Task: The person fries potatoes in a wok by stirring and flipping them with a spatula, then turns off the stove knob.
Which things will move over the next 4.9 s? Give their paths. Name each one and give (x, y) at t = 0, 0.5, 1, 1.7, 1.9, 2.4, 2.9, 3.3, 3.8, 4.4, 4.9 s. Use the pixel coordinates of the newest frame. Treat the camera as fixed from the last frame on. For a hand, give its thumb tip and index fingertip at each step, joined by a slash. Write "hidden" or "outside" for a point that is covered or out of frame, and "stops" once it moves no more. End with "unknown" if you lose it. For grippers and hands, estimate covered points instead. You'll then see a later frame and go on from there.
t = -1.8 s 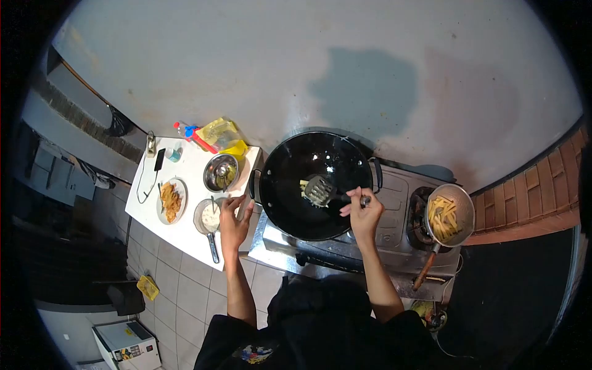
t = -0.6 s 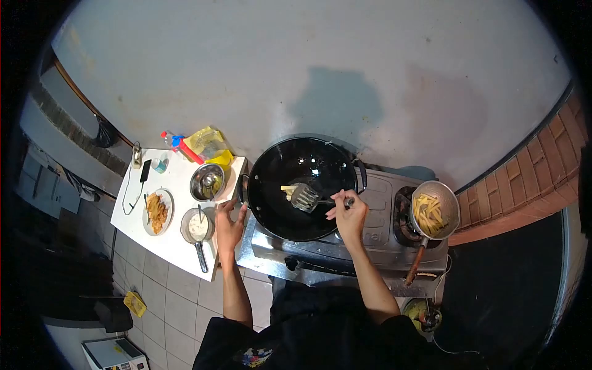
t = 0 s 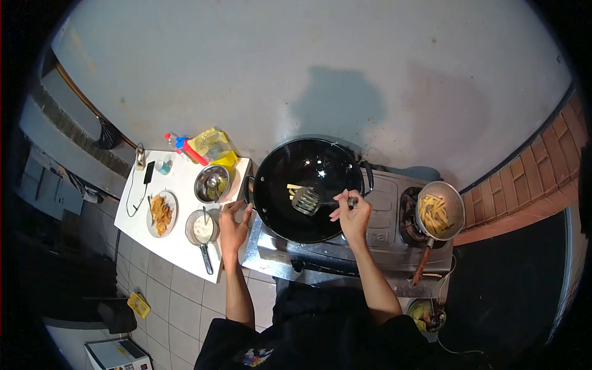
slotted metal spatula: (321, 203) (327, 199) (336, 203) (341, 199) (338, 203) (326, 201) (321, 203) (323, 210) (328, 205) (321, 205) (331, 202)
bunch of pale potato strips: (297, 193) (310, 202) (304, 199) (303, 199) (306, 199) (303, 201) (307, 202) (311, 199) (305, 197) (306, 194) (303, 200)
right hand: (342, 191)/(337, 200) (346, 184)/(342, 194) (359, 187)/(354, 197) (360, 185)/(355, 195) (355, 186)/(351, 197) (347, 189)/(342, 200) (338, 187)/(336, 198) (349, 195)/(343, 206) (341, 195)/(338, 204) (341, 192)/(337, 201) (347, 190)/(342, 201)

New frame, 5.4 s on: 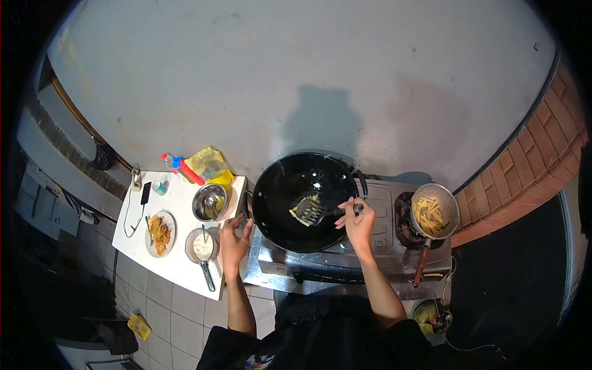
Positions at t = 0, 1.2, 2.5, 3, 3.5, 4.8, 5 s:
left hand: (251, 222)/(243, 215) (250, 221)/(243, 215) (251, 222)/(243, 216) (249, 221)/(243, 216) (246, 216)/(242, 216) (247, 227)/(242, 229) (244, 221)/(239, 221)

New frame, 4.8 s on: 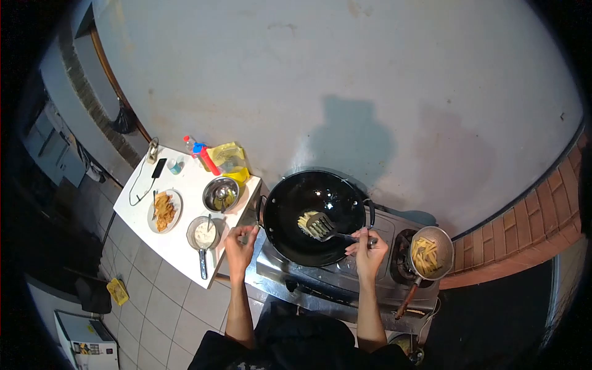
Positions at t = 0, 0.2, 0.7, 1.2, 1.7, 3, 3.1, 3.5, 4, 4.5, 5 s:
slotted metal spatula: (337, 234) (337, 235) (329, 233) (338, 230) (332, 220) (332, 214) (338, 216) (329, 215) (324, 222) (343, 223) (329, 216)
bunch of pale potato strips: (309, 222) (307, 222) (305, 218) (303, 219) (302, 219) (296, 218) (299, 218) (301, 216) (305, 216) (306, 219) (299, 217)
left hand: (256, 229)/(250, 230) (254, 223)/(248, 222) (258, 213)/(254, 214) stops
right hand: (364, 229)/(355, 236) (362, 229)/(355, 237) (351, 235)/(344, 238) (351, 226)/(351, 232) (345, 206)/(346, 210) (348, 204)/(347, 208) (348, 205)/(347, 210) (344, 204)/(343, 209) (339, 209)/(337, 214) (359, 212)/(356, 219) (344, 209)/(342, 213)

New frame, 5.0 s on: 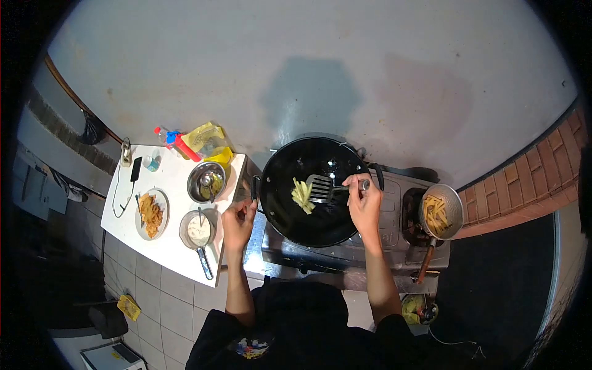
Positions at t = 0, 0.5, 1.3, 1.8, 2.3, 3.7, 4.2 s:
slotted metal spatula: (336, 189) (325, 193) (332, 197) (327, 196) (326, 195) (347, 198) (344, 192)
bunch of pale potato strips: (302, 195) (297, 202) (306, 196) (307, 196) (311, 197) stops
right hand: (352, 178)/(351, 183) (343, 182)/(342, 186) (350, 186)/(349, 191) (338, 184)/(341, 190) (338, 183)/(340, 189) (366, 195)/(364, 199) (353, 196)/(353, 193)

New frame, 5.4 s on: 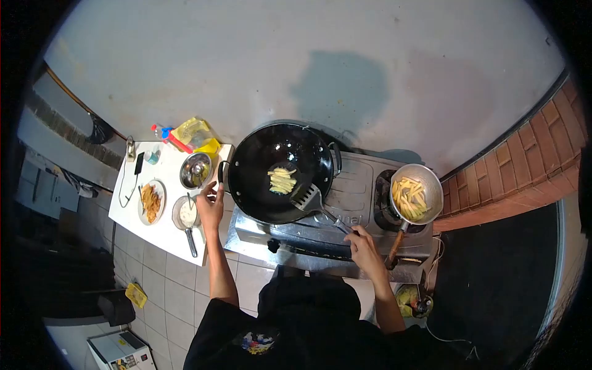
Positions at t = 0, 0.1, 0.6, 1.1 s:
left hand: (221, 185)/(214, 182) (222, 190)/(216, 187) (250, 218)/(250, 219) (266, 261)/(270, 259)
right hand: (353, 245)/(346, 239) (355, 242)/(349, 237) (354, 238)/(351, 233) (334, 263)/(339, 251)

